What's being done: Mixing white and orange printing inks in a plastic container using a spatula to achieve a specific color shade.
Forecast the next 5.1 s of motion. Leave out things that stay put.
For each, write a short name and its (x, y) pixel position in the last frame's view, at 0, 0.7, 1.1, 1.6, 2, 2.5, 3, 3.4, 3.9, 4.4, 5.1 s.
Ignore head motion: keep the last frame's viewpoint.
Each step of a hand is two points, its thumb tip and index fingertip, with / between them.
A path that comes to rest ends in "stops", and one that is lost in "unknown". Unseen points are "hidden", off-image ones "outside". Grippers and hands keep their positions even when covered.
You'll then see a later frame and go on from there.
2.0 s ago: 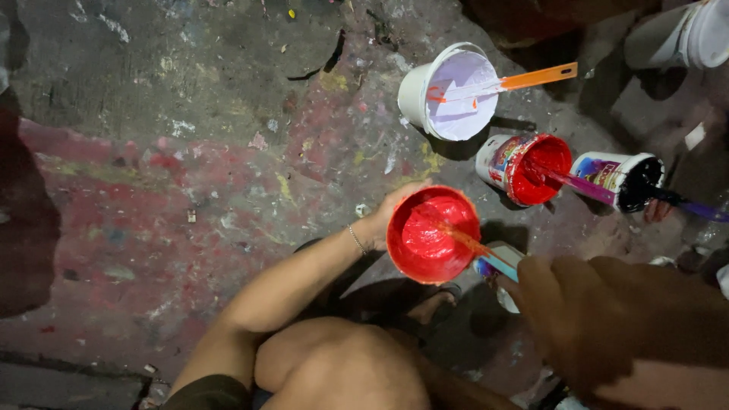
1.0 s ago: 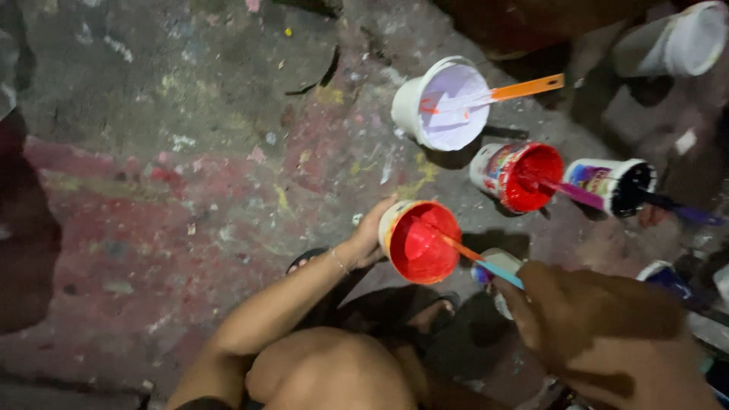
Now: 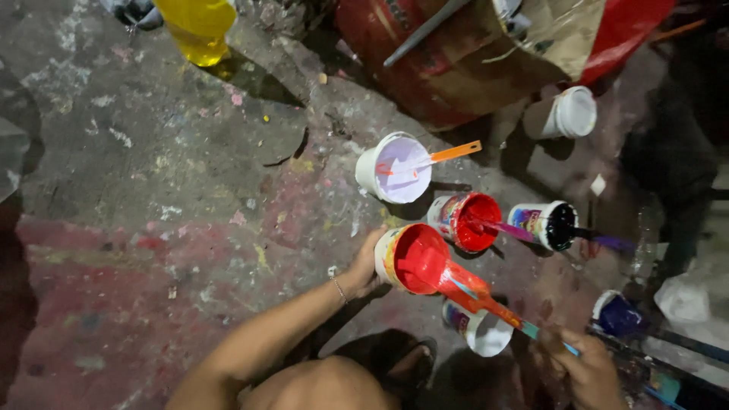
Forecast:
small plastic tub of orange ink: (412, 259) (429, 246) (435, 237) (413, 259) (364, 284) (365, 240) (352, 232) (357, 233) (352, 232) (360, 244) (356, 263)
blue spatula coated in orange ink: (499, 311) (532, 304) (551, 303) (512, 306) (432, 293) (410, 254) (397, 242) (398, 246) (368, 211) (387, 234) (359, 313)
left hand: (385, 226)/(410, 245) (397, 213)/(430, 233) (398, 208)/(436, 227) (376, 220)/(408, 225) (335, 302)/(361, 242) (355, 262)/(353, 211) (346, 257)/(337, 204) (346, 256)/(338, 207) (347, 266)/(346, 216) (351, 268)/(350, 215) (333, 252)/(343, 238)
right hand: (542, 331)/(532, 349) (587, 333)/(574, 355) (605, 342)/(606, 367) (563, 329)/(555, 349) (472, 303)/(463, 304) (439, 272)/(453, 281) (421, 259)/(434, 267) (417, 258)/(427, 267) (398, 223)/(397, 226) (416, 248)/(419, 249) (370, 324)/(385, 343)

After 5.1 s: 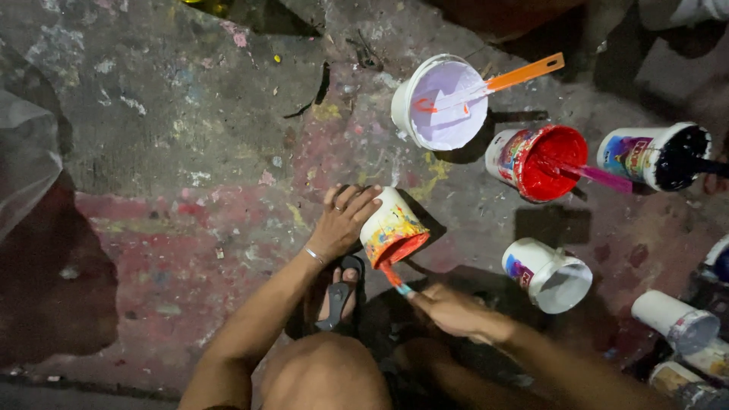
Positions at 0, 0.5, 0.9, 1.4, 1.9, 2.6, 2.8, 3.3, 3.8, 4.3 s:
small plastic tub of orange ink: (393, 229) (400, 214) (406, 230) (403, 208) stops
blue spatula coated in orange ink: (398, 282) (439, 213) (440, 259) (447, 188) (438, 214) (400, 222) (434, 194) (405, 220) (438, 198) (404, 243)
left hand: (367, 217)/(377, 202) (394, 235)/(379, 184) (385, 227)/(387, 204) (400, 237)/(382, 185) (384, 237)/(381, 180) (384, 235)/(380, 182) (384, 233)/(378, 182) (389, 234)/(381, 181) stops
right hand: (410, 294)/(425, 315) (475, 245)/(478, 247) (460, 271)/(474, 292) (469, 206)/(493, 221) (478, 243)/(482, 245) (429, 233)/(433, 241) (460, 214)/(467, 229) (435, 228)/(449, 236) (464, 220)/(474, 234) (439, 253)/(456, 260)

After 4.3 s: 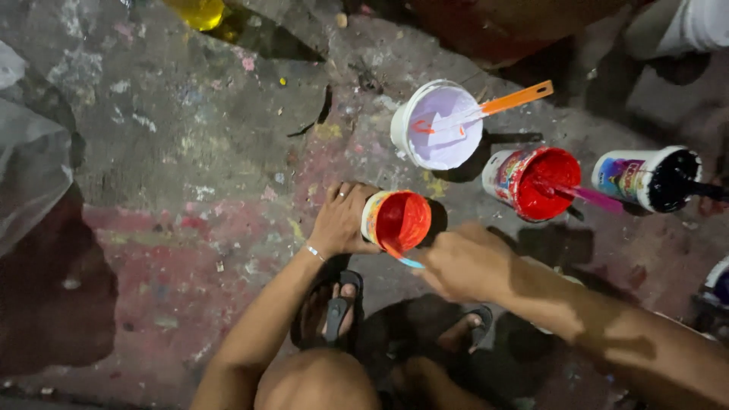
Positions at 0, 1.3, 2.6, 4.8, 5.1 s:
small plastic tub of orange ink: (396, 221) (398, 224) (424, 254) hidden (361, 233)
blue spatula coated in orange ink: (402, 257) (419, 250) (484, 281) (439, 268) (444, 269)
left hand: (389, 247)/(380, 197) (389, 253)/(379, 198) (403, 299)/(403, 217) unknown
right hand: (436, 268)/(453, 274) (444, 268)/(460, 273) (516, 307)/(547, 299) (464, 279)/(480, 285) (473, 283)/(492, 286)

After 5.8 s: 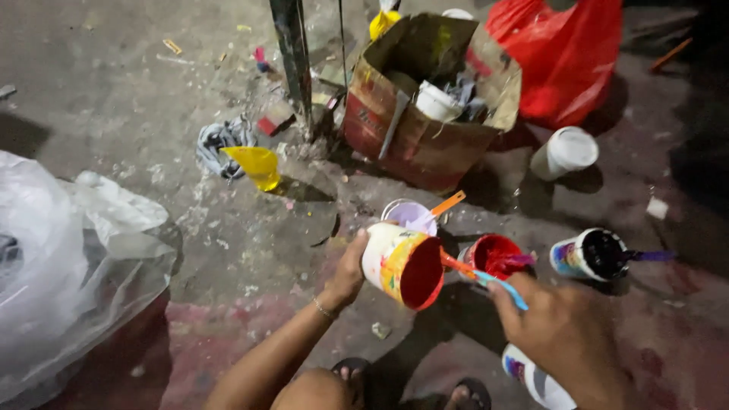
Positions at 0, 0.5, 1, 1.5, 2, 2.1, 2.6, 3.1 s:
small plastic tub of orange ink: (403, 265) (411, 266) (465, 263) (524, 192) (537, 159) (534, 157) (539, 149) (518, 141)
blue spatula coated in orange ink: (475, 274) (499, 289) (554, 324) (593, 236) (594, 193) (594, 191) (594, 180) (583, 157)
left hand: (367, 229)/(398, 229) (379, 232)/(413, 255) (439, 234)/(470, 254) (490, 180)/(524, 193) (512, 154)/(525, 163) (514, 154)/(522, 162) (524, 157)/(529, 162) (487, 138)/(492, 150)
right hand: (496, 286)/(512, 292) (547, 312)/(548, 320) (601, 353)/(581, 371) (629, 280)/(605, 294) (613, 228)/(592, 238) (613, 226)/(591, 236) (608, 212)/(587, 221) (598, 185)/(578, 196)

